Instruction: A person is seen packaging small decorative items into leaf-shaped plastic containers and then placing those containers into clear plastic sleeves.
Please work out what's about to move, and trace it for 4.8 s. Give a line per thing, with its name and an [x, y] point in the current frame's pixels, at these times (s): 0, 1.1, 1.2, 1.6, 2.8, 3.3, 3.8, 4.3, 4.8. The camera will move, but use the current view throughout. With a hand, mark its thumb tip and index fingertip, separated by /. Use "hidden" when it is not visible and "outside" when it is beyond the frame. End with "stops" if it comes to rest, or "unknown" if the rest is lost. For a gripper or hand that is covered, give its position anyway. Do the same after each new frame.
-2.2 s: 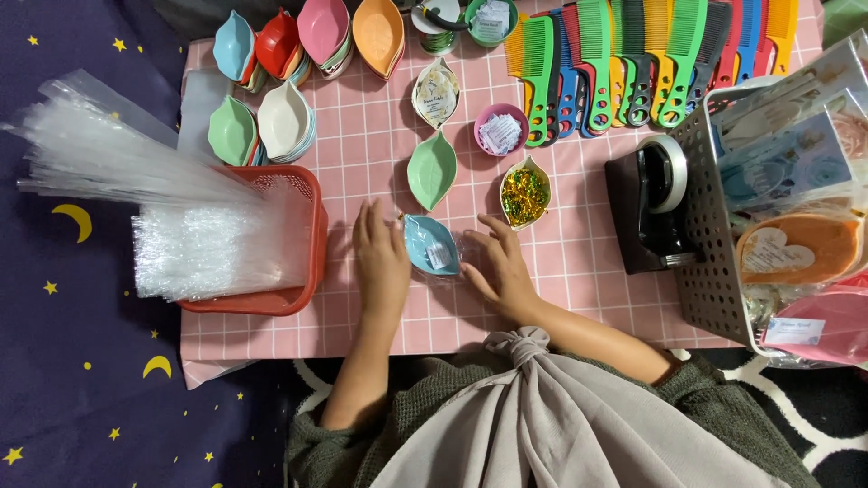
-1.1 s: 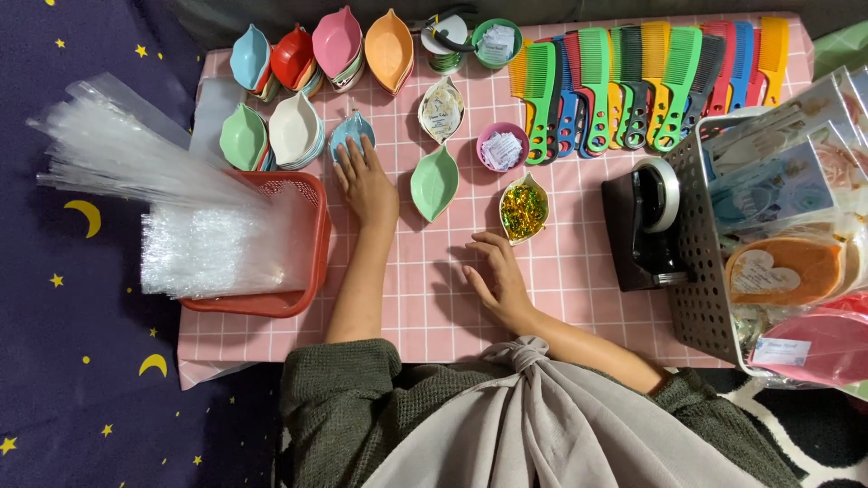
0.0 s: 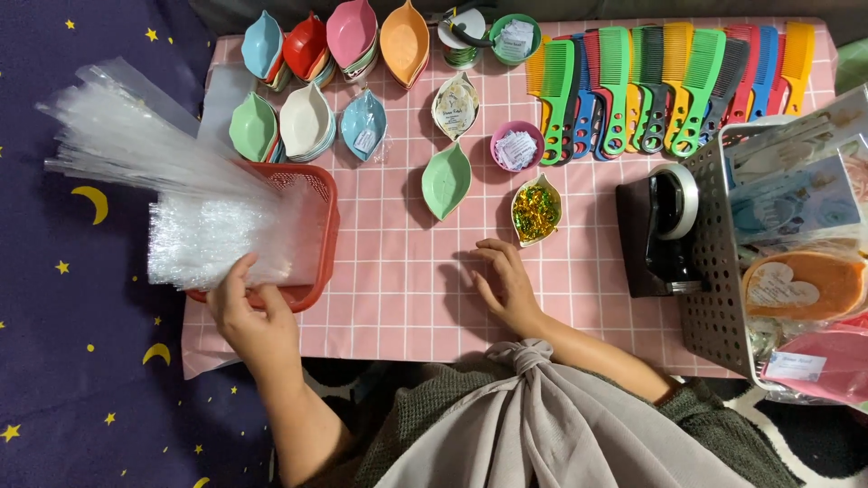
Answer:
green leaf dish: [445, 180] [445, 180] [445, 180] [443, 181] [487, 204] [487, 236] [491, 243] [495, 220] [462, 200]
clear plastic sleeve: [271, 244] [258, 272] [301, 308] [466, 228] [483, 259] [481, 270] [488, 262] [490, 241] [454, 224]
left hand: [257, 285]/[252, 259] [222, 317]/[212, 314] [283, 327]/[270, 327] [427, 222]/[433, 221] [477, 232]/[469, 223] [479, 234]/[479, 218] [493, 241]/[492, 221] [488, 230]/[487, 216] [437, 191]/[449, 195]
right hand: [475, 273]/[472, 252] [470, 165]/[476, 159] [462, 165]/[475, 161] [464, 167]/[473, 163] [515, 190]/[502, 159] [501, 207]/[503, 204] [507, 210]/[507, 208] [519, 187]/[512, 183] [541, 138]/[537, 134]

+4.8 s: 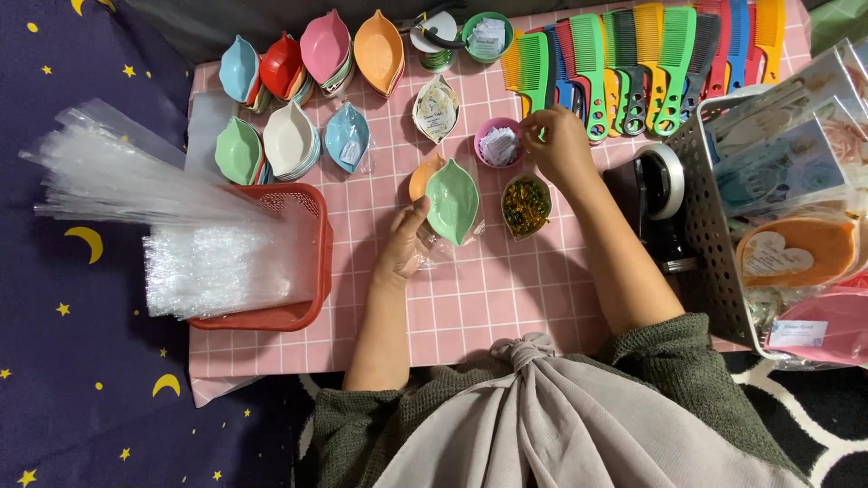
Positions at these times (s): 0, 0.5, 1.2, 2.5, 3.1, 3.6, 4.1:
green leaf dish: [452, 202] [450, 203] [448, 205] [450, 210] [450, 215] [445, 212] [456, 227]
small white paper label: hidden [499, 126] [501, 134] [469, 162] [465, 173] [444, 216] [456, 231]
left hand: [425, 196]/[438, 199] [421, 196]/[438, 198] [425, 194]/[433, 210] [437, 203]/[442, 204] [428, 199]/[433, 217] [430, 191]/[434, 209] [431, 199]/[449, 203]
right hand: [524, 133]/[520, 129] [503, 146]/[506, 139] [519, 129]/[508, 125] [480, 155]/[467, 145] [477, 167]/[469, 159] [454, 183]/[460, 180] [455, 184]/[458, 179]

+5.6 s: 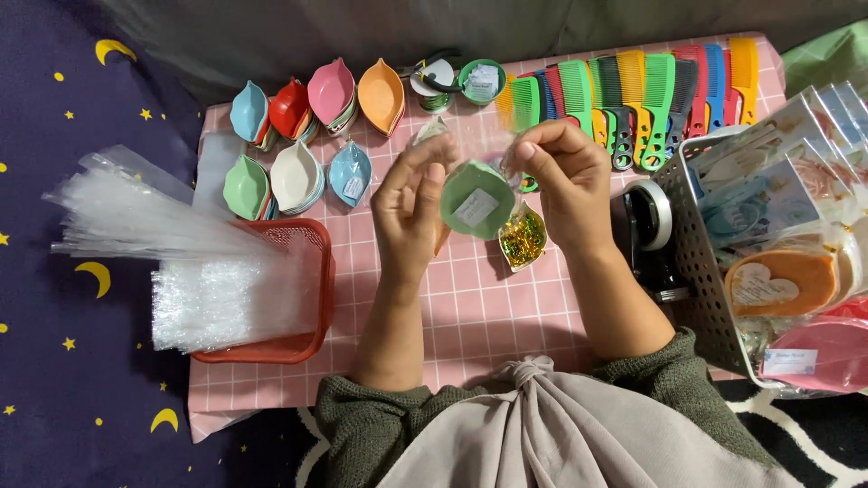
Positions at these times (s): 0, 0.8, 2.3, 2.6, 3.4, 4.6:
green leaf dish: [476, 199] [494, 203] [485, 203] [490, 207] [479, 214] [477, 186]
clear plastic sleeve: [476, 183] [492, 190] [481, 190] [486, 193] [476, 198] [469, 178]
small white paper label: [475, 207] [490, 218] [480, 219] [485, 225] [475, 235] hidden
left hand: [436, 168]/[446, 138] [464, 164]/[474, 155] [447, 181]/[447, 167] [458, 184]/[449, 159] [447, 167]/[441, 160] [446, 172]/[447, 163]
right hand: [520, 146]/[517, 144] [485, 177]/[501, 131] [485, 156]/[503, 154] [488, 159]/[509, 156] [473, 162]/[471, 160] [458, 159]/[460, 151]

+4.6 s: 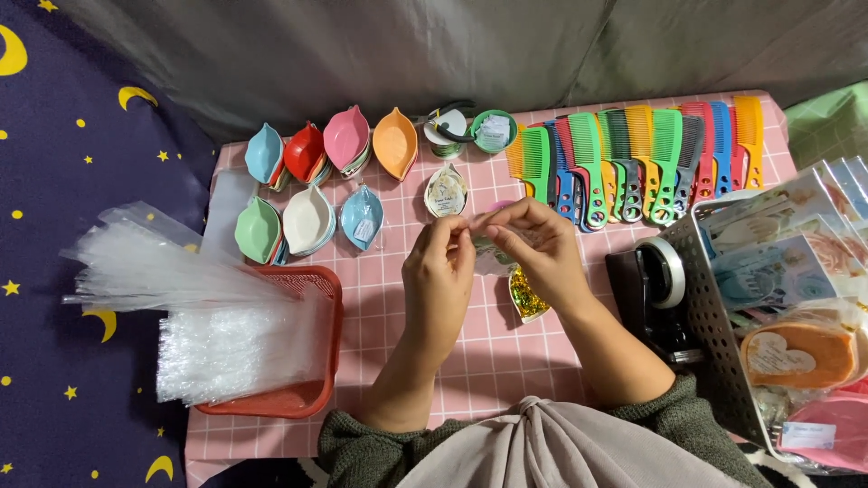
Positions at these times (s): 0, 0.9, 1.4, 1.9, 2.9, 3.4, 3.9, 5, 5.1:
green leaf dish: [496, 252] [488, 263] [490, 269] [492, 266] [494, 254] [494, 257] stops
clear plastic sleeve: [488, 244] [485, 257] [486, 261] [489, 262] [488, 247] [488, 249] stops
left hand: [465, 235]/[466, 227] [466, 232]/[464, 230] [463, 229]/[463, 233] [471, 235]/[473, 234] [470, 234]/[470, 232] [471, 231]/[473, 234] [484, 244]/[478, 238] stops
right hand: [478, 226]/[480, 218] [477, 234]/[470, 222] [470, 239]/[467, 235] [480, 225]/[465, 228] [498, 228]/[483, 221] [494, 230]/[480, 228] [493, 232]/[480, 231] stops

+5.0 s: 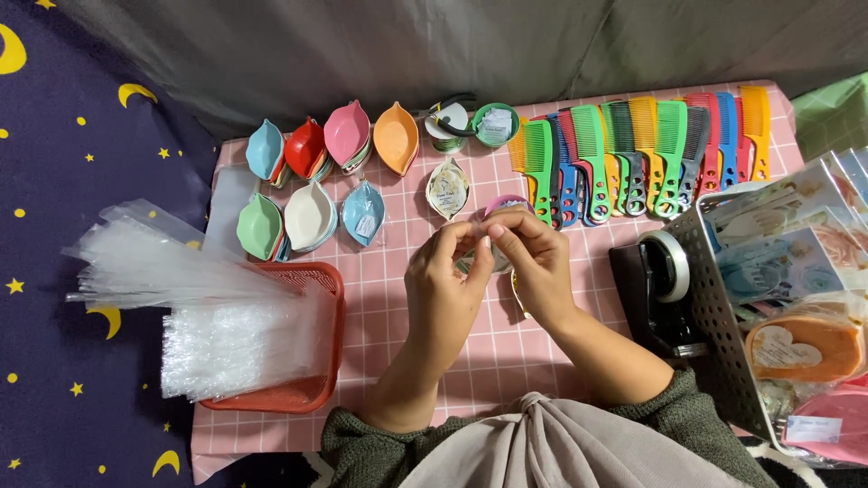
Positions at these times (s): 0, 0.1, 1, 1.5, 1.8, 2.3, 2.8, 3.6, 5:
green leaf dish: [496, 258] [496, 258] [494, 259] [498, 256] [493, 283] [501, 304] [470, 291] [471, 295] [477, 300]
clear plastic sleeve: [491, 251] [491, 251] [490, 252] [494, 249] [493, 271] [501, 292] [468, 284] [468, 288] [476, 293]
small white paper label: hidden hidden hidden hidden [489, 298] [502, 328] [477, 314] stops
left hand: [486, 239]/[478, 233] [486, 241]/[478, 235] [472, 229]/[474, 234] [476, 237]/[490, 231] [484, 238]/[503, 227] [492, 252]/[506, 248] [452, 246]/[466, 251] [456, 247]/[469, 255] [465, 254]/[478, 260]
right hand: [490, 226]/[478, 229] [493, 224]/[479, 230] [488, 231]/[482, 230] [491, 233]/[489, 224] [496, 238]/[491, 231] [496, 248]/[494, 248] [544, 275]/[547, 269] [547, 266]/[547, 261] [546, 267]/[546, 262]

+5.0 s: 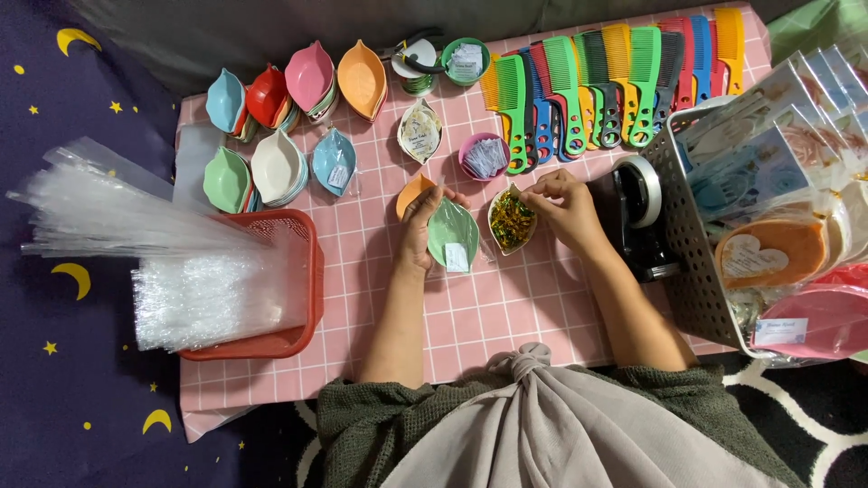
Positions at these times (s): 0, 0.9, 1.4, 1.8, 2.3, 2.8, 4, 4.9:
green leaf dish: [453, 236] [451, 237] [445, 235] [439, 232] [404, 226] [404, 228] [395, 225] [426, 240]
clear plastic sleeve: [452, 229] [450, 230] [444, 228] [437, 225] [404, 224] [404, 225] [395, 222] [426, 234]
small white paper label: [456, 256] [454, 257] [450, 257] [443, 255] [415, 248] [414, 250] [408, 245] [427, 260]
leaf dish of gold twist ties: [511, 221] [511, 221] [511, 221] [511, 221] [511, 221] [511, 221] [476, 186] [476, 187]
left hand: [438, 189]/[452, 196] [438, 191]/[451, 198] [430, 186]/[445, 194] [422, 185]/[434, 193] [377, 184]/[391, 187] [376, 183]/[392, 188] [366, 184]/[380, 186] [419, 192]/[429, 203]
right hand: [522, 200]/[522, 195] [511, 203]/[513, 195] [517, 190]/[508, 175] [505, 186]/[502, 176] [511, 184]/[513, 179] [480, 180]/[479, 182] [486, 169]/[487, 170] [481, 190]/[482, 180]

